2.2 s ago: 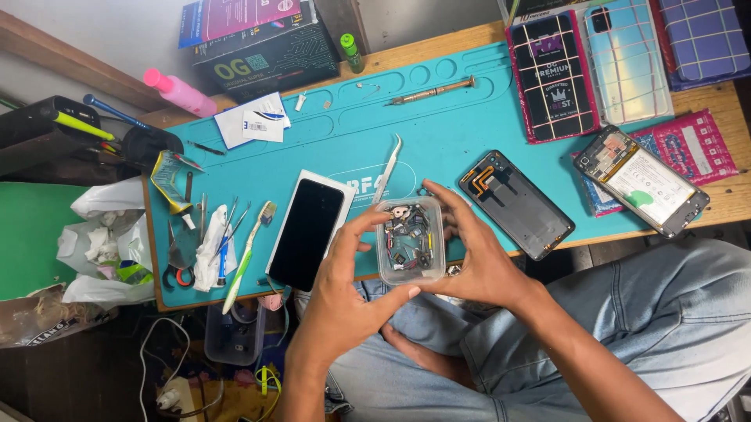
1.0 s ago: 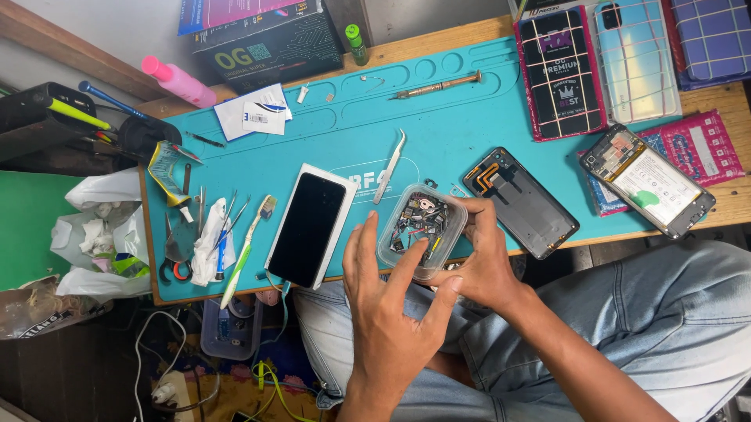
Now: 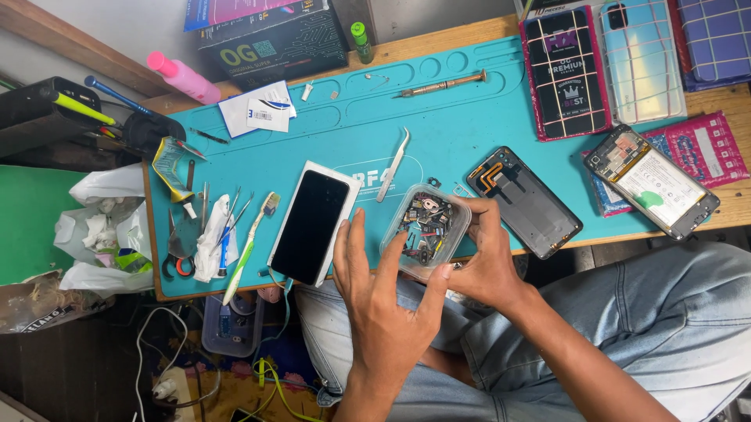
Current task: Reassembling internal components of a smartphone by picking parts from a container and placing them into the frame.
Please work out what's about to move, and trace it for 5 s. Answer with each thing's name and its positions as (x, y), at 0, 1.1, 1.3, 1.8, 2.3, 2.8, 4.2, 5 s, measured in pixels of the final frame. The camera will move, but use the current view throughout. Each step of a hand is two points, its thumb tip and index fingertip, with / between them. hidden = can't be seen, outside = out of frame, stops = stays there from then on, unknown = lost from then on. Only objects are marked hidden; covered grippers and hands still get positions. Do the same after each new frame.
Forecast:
tiny dark phone part: hidden hidden hidden hidden hidden (413, 248) (429, 276) (435, 281)
left hand: (445, 265)/(407, 236) (445, 271)/(408, 235) (447, 273)/(415, 236) (439, 272)/(406, 243) (412, 241)/(409, 237) (403, 253)/(407, 255) (419, 285)/(425, 270) (426, 286)/(432, 281)

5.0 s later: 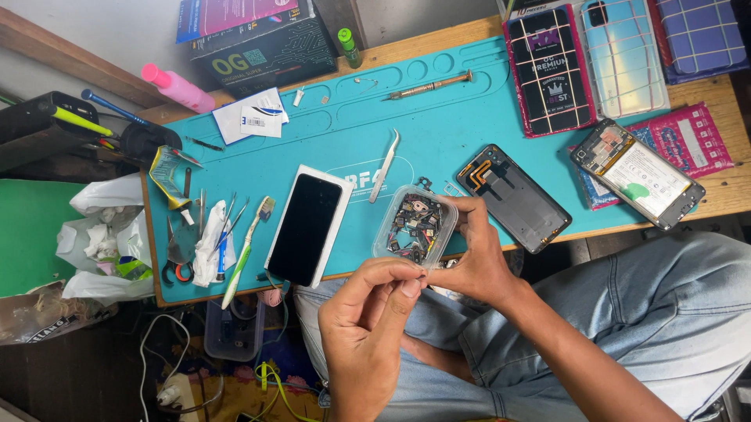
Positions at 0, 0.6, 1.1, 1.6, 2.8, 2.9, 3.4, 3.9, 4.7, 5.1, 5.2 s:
tiny dark phone part: (422, 277) (423, 277) (355, 235) (352, 239) hidden hidden hidden hidden hidden hidden hidden
left hand: (414, 281)/(420, 277) (415, 282)/(421, 278) (351, 242)/(354, 233) (334, 243)/(343, 230) (402, 277)/(412, 238) (409, 280)/(422, 236) (405, 279)/(401, 238) (420, 275)/(398, 236) (435, 273)/(419, 240) (429, 269)/(400, 234) (429, 270)/(412, 241)

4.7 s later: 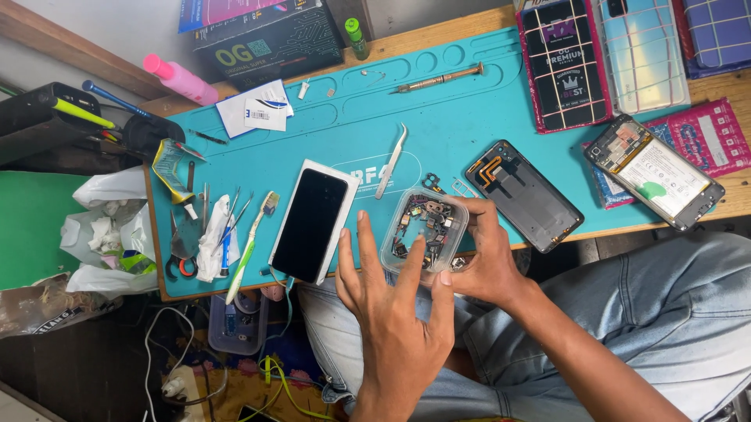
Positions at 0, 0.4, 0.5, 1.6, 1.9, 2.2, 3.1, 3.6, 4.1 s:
left hand: (444, 275)/(427, 241) (437, 270)/(407, 234) (437, 271)/(419, 241) (434, 269)/(409, 241) (431, 273)/(406, 248) (432, 275)/(401, 242) (455, 282)/(429, 249) (451, 279)/(418, 244) (455, 284)/(421, 248)

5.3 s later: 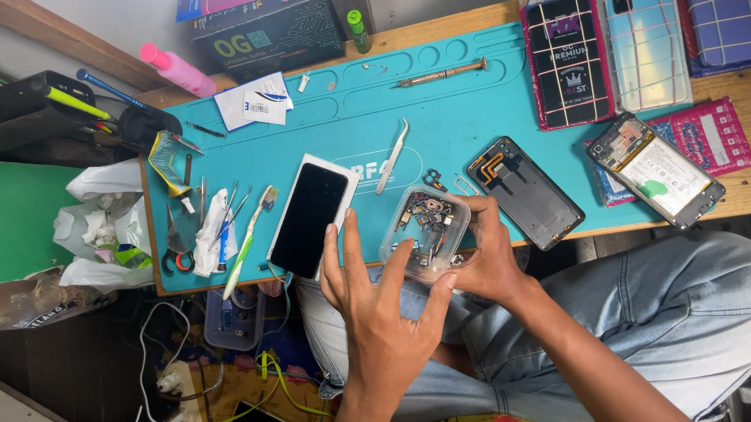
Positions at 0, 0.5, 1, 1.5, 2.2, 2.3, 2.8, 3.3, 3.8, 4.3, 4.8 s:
clear plastic container of phone parts: (426, 232) (424, 232) (424, 233) (422, 232) (424, 232) (424, 233) (424, 231) (424, 219) (416, 209) stops
left hand: (449, 275)/(414, 244) (460, 273)/(407, 217) (455, 274)/(424, 233) (459, 271)/(427, 229) (455, 271)/(415, 230) (453, 272)/(415, 230) (457, 270)/(427, 219) (448, 265)/(413, 217) (446, 245)/(419, 203) (449, 256)/(415, 211) (446, 254)/(410, 213)
right hand: (420, 274)/(452, 200) (419, 275)/(451, 201) (420, 274)/(451, 201) (419, 276)/(451, 201) (417, 275)/(451, 201) (418, 275)/(452, 200) (419, 272)/(450, 202) (420, 261)/(450, 194) (412, 247)/(441, 181) (409, 257)/(440, 181) (407, 258)/(439, 182)

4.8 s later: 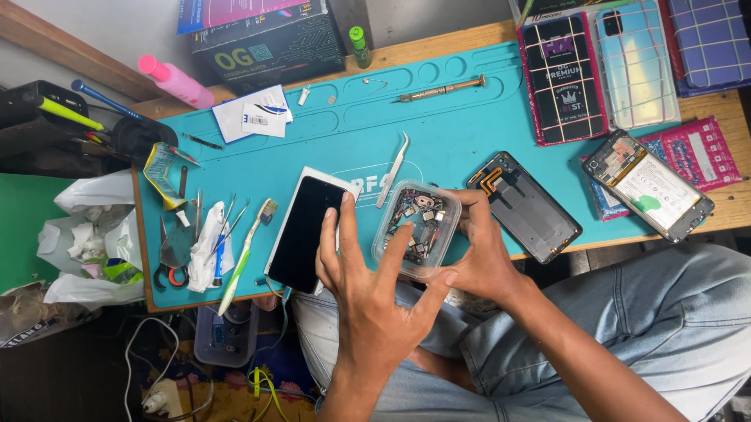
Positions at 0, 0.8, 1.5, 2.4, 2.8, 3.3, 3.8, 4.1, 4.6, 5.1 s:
tiny metallic phone part: hidden hidden hidden hidden (392, 264) (391, 263) (385, 268) (411, 272) (421, 284) (413, 282)
left hand: (451, 270)/(414, 228) (451, 269)/(415, 221) (403, 243)/(405, 236) (409, 272)/(385, 267) (401, 277)/(388, 262) (402, 276)/(388, 262) (400, 282)/(380, 269) (405, 290)/(384, 283) (403, 302)/(368, 296) (409, 306)/(371, 301)

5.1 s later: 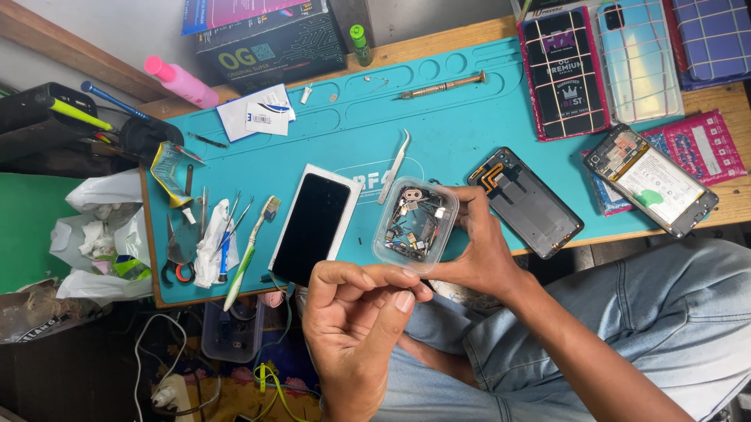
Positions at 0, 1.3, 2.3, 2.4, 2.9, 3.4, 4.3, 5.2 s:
left hand: (408, 297)/(369, 293) (351, 242)/(351, 235) (457, 270)/(423, 219) (463, 272)/(432, 221) (452, 270)/(425, 231) (457, 266)/(426, 219) (449, 265)/(415, 224) (446, 270)/(422, 228)

